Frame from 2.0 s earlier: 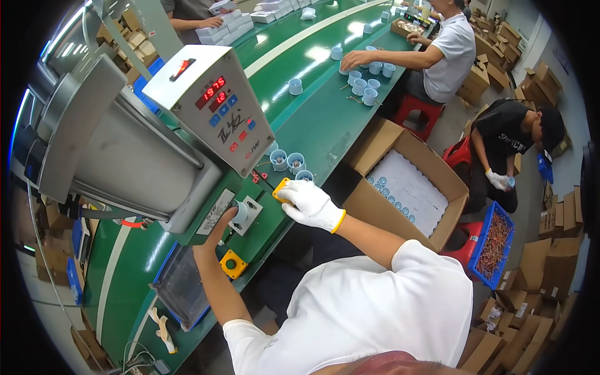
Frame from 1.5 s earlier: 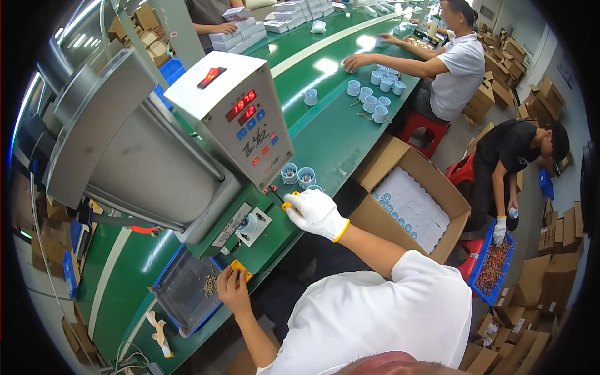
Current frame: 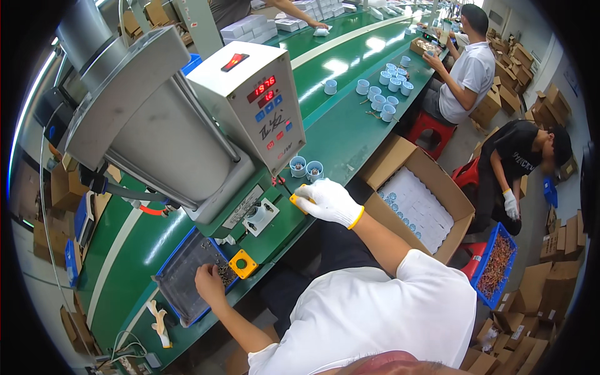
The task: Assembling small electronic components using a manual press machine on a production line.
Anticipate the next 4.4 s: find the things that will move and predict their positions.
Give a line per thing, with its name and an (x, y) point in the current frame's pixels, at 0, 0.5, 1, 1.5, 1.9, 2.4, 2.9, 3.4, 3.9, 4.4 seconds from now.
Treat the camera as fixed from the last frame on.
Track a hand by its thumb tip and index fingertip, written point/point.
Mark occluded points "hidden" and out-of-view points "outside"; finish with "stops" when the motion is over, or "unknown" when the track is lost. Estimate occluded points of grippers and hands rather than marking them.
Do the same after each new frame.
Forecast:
light blue plastic cup housing: hidden hidden hidden hidden (275, 202) (256, 213) stops
left hand: (215, 266)/(212, 266) (244, 243)/(242, 243) (243, 240)/(241, 240) (242, 244)/(240, 244) (247, 240)/(245, 240) (248, 241)/(245, 241) (248, 263)/(245, 259) (243, 265)/(240, 264) (239, 246)/(236, 246) (238, 249)/(235, 248)
right hand: (301, 205)/(300, 197) (263, 201)/(260, 187) (271, 132)/(274, 130) (296, 134)/(295, 136) (268, 210)/(274, 189) (246, 222)/(250, 204) (294, 199)/(298, 192) (297, 200)/(305, 199) (292, 211)/(292, 201) (297, 204)/(299, 200)

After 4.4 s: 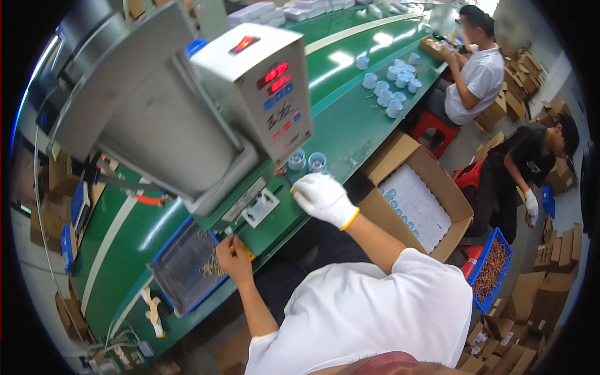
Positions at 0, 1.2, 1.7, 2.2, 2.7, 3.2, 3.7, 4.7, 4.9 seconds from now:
light blue plastic cup housing: (317, 163) (317, 163) (317, 163) (317, 163) (317, 163) (317, 163) (317, 163) (318, 158) (334, 136)
left hand: (236, 238)/(232, 236) (254, 193)/(245, 177) (249, 231)/(243, 226) (241, 248)/(236, 245) (201, 229)/(200, 225) (219, 231)/(216, 230) (248, 226)/(246, 224) stops
right hand: (299, 195)/(300, 191) (309, 198)/(310, 187) (312, 197)/(311, 185) (307, 189)/(311, 183) (313, 196)/(311, 182) (307, 196)/(304, 178) (252, 207)/(255, 186) (331, 153)/(322, 152) (333, 152)/(329, 142)

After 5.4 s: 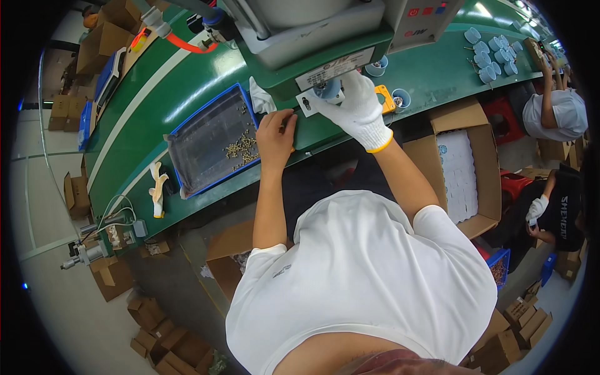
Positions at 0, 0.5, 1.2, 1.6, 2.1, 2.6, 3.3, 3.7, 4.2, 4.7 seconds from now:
light blue plastic cup housing: (328, 90) (317, 89) (318, 96) stops
left hand: (295, 116)/(291, 112) (293, 115)/(289, 109) (277, 137)/(276, 135) (289, 120)/(286, 116) (289, 120)/(283, 123) (295, 96)/(289, 91) (316, 79)/(311, 68) (284, 144)/(276, 141) (237, 112)/(234, 110) (256, 109)/(254, 109)
right hand: (313, 99)/(326, 74) (315, 96)/(325, 80) (372, 101)/(375, 94) (358, 108)/(359, 94) (365, 108)/(364, 96) (377, 100)/(378, 92) stops

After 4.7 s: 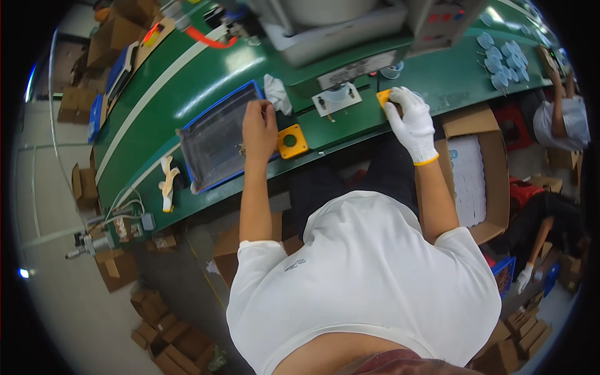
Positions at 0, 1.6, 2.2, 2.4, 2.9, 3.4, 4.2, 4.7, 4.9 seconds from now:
light blue plastic cup housing: (417, 101) (417, 101) (366, 90) (347, 89) (344, 94) stops
left hand: (273, 106)/(270, 105) (310, 113)/(309, 113) (293, 137)/(294, 135) (290, 144)/(291, 142) stops
right hand: (392, 103)/(396, 98) (423, 87)/(420, 79) (359, 106)/(379, 83) (335, 98)/(349, 77) (335, 95)/(341, 80) (340, 103)/(351, 95) (331, 98)/(344, 90) (329, 98)/(342, 79) (336, 98)/(349, 78)

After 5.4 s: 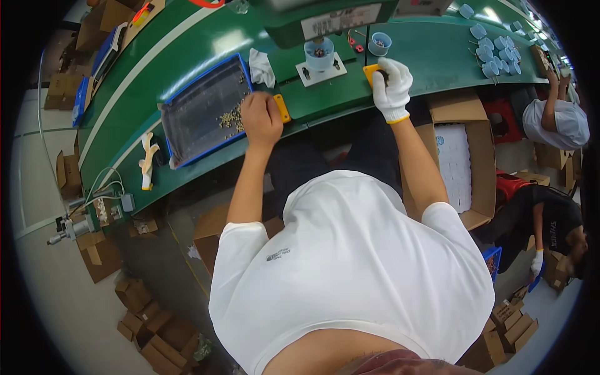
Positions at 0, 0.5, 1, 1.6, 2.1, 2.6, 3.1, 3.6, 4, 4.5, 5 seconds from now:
left hand: (272, 98)/(271, 96) (281, 75)/(271, 68) (279, 71)/(273, 71) (291, 77)/(287, 77) (319, 49)/(312, 43) (317, 52)/(307, 47) (313, 52)/(306, 49) (310, 54)/(307, 45) (273, 113)/(267, 107) (240, 114)/(235, 108) (214, 121)/(211, 119)
right hand: (378, 70)/(379, 62) (375, 62)/(376, 54) (363, 70)/(369, 57) (379, 68)/(378, 57) (378, 75)/(381, 63) (377, 79)/(380, 66) (375, 79)/(379, 67) (374, 79)/(378, 66) (378, 80)/(379, 73) (384, 80)/(384, 69) (383, 76)/(383, 69)

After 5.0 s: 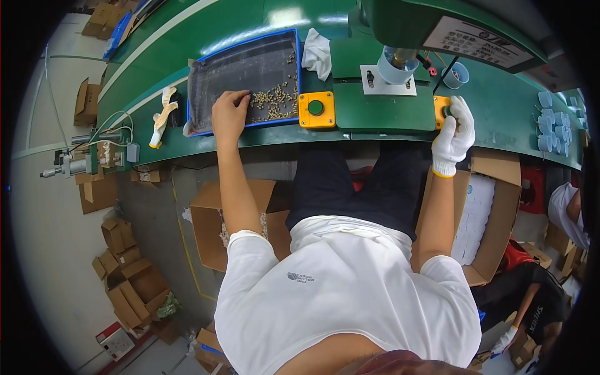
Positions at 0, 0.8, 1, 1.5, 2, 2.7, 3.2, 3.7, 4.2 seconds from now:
light blue plastic cup housing: (456, 76) (456, 76) (456, 76) (456, 76) (469, 82) (400, 65) stops
left hand: (248, 95)/(246, 91) (244, 92)/(243, 90) (238, 94)/(236, 90) (240, 96)/(237, 94) (239, 92)/(237, 90) (239, 93)/(237, 89) (238, 94)/(236, 89) (304, 107)/(304, 103) (300, 96)/(300, 93)
right hand: (451, 114)/(453, 106) (388, 81)/(420, 51) (393, 71)/(414, 45) (443, 27)/(448, 24) (467, 91)/(474, 81) (378, 76)/(408, 48) (420, 92)/(449, 76) (442, 119)/(449, 110) (440, 120)/(449, 107)

